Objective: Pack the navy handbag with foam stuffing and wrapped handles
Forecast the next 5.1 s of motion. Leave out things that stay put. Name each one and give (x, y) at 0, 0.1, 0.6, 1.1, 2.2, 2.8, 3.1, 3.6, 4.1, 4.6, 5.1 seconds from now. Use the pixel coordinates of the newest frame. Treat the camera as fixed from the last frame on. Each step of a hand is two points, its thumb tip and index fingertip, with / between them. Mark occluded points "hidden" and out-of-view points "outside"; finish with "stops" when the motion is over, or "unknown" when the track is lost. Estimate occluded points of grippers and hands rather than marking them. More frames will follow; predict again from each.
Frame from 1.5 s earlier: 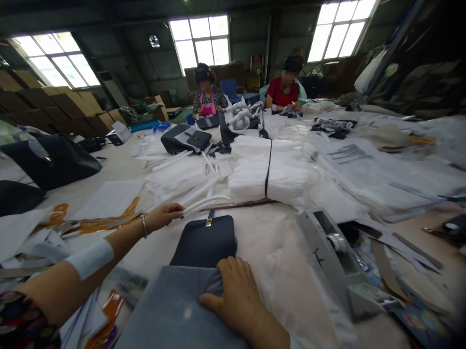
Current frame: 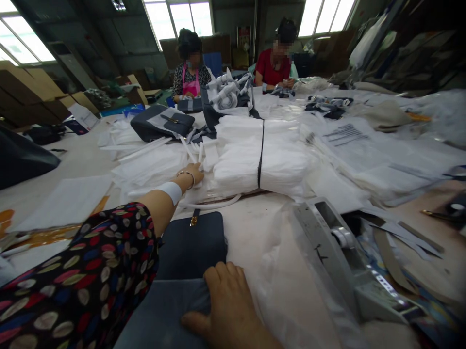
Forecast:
navy handbag: (178, 296) (178, 297) outside outside outside outside outside outside outside outside outside
white foam roll: (189, 152) (193, 149) (192, 259) (176, 294) hidden hidden hidden hidden hidden (147, 318) hidden
translucent tissue sheet: (166, 315) (165, 316) outside outside outside outside outside outside outside outside outside
left hand: (204, 175)/(201, 165) (203, 172)/(200, 165) (163, 257)/(173, 247) (165, 295)/(177, 275) (151, 323)/(167, 292) (133, 324)/(158, 282) (132, 321)/(152, 288) (129, 314)/(138, 296) (126, 309)/(141, 295) (154, 309)/(170, 290) (148, 314)/(168, 285)
right hand: (188, 321)/(205, 289) (189, 322)/(205, 290) (186, 324)/(205, 290) (183, 329)/(201, 294) (188, 307)/(199, 295) (195, 315)/(205, 297) (192, 314)/(206, 296) (197, 280)/(204, 295) (196, 294)/(211, 297) (193, 299)/(214, 289) (177, 317)/(180, 288)

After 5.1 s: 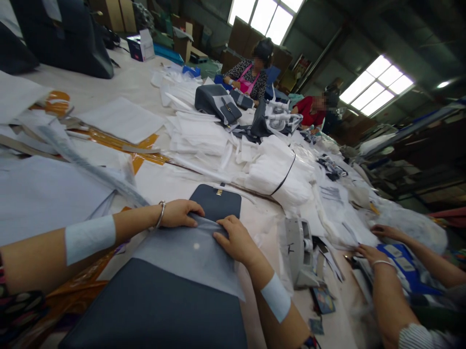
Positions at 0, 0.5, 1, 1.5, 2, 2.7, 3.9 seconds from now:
navy handbag: (181, 276) (180, 276) (183, 273) (186, 266) (190, 260) (191, 287) (184, 298)
translucent tissue sheet: (193, 250) (193, 252) (191, 250) (194, 246) (199, 246) (201, 260) (198, 269)
left hand: (196, 226)/(205, 218) (197, 226)/(203, 215) (205, 220)/(210, 213) (232, 195)/(231, 192) (231, 190)/(222, 183) (219, 237)/(214, 233) (211, 260)/(208, 254)
right hand: (215, 234)/(215, 222) (219, 231)/(220, 233) (218, 231)/(220, 230) (221, 231)/(223, 229) (223, 231)/(225, 229) (230, 234)/(230, 229) (241, 273)/(239, 266)

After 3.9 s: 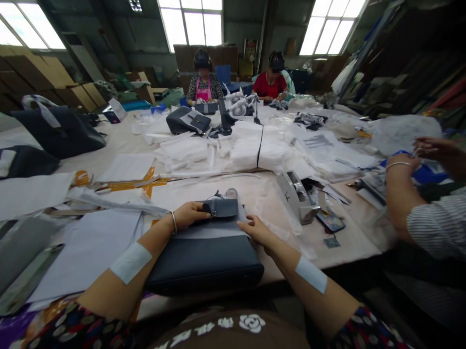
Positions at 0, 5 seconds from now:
left hand: (213, 218)/(213, 218) (205, 221)/(205, 224)
right hand: (240, 220)/(243, 221) (254, 202)/(253, 197)

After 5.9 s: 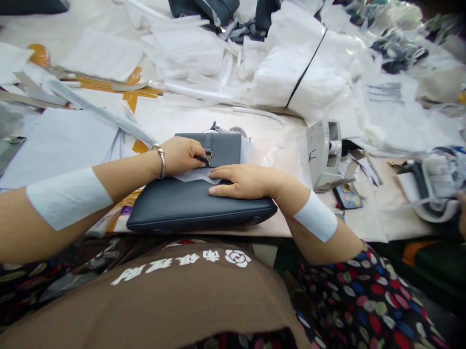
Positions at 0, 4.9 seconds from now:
navy handbag: (204, 189) (194, 192)
left hand: (206, 164)/(206, 165) (156, 154)/(162, 145)
right hand: (210, 195)/(209, 183) (250, 163)/(232, 168)

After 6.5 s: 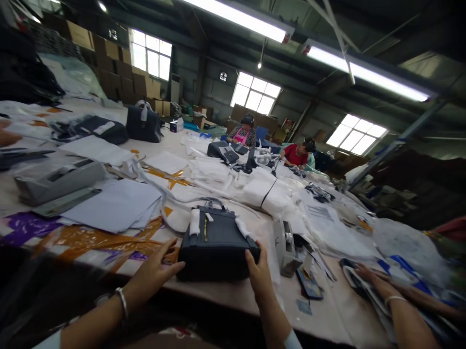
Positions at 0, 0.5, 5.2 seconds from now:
navy handbag: (217, 247) (207, 248) (208, 240)
left hand: (182, 261)/(179, 239) (180, 254)/(178, 243) (195, 220)/(194, 205)
right hand: (250, 253)/(257, 242) (241, 268)/(246, 256) (301, 276)/(297, 271)

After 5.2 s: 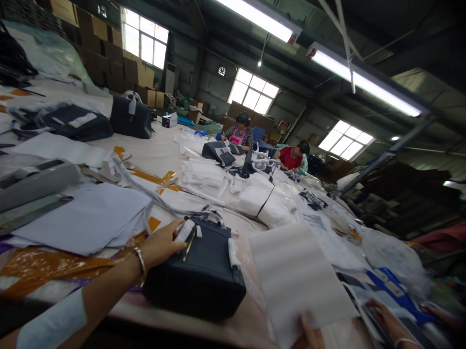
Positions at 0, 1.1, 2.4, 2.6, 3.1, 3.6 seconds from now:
white foam sheet: (300, 279) (208, 239) (204, 234) (201, 235) (198, 237) (202, 240)
left hand: (186, 243)/(185, 222) (188, 236)/(194, 217) (210, 263)/(210, 250) (213, 265)/(210, 258) (191, 299)/(209, 264) (192, 311)/(201, 273)
right hand: (305, 312)/(298, 302) (229, 249)/(226, 245) (239, 264)/(239, 256) (234, 254)/(228, 254) (234, 263)/(230, 263) (229, 275)/(229, 276)

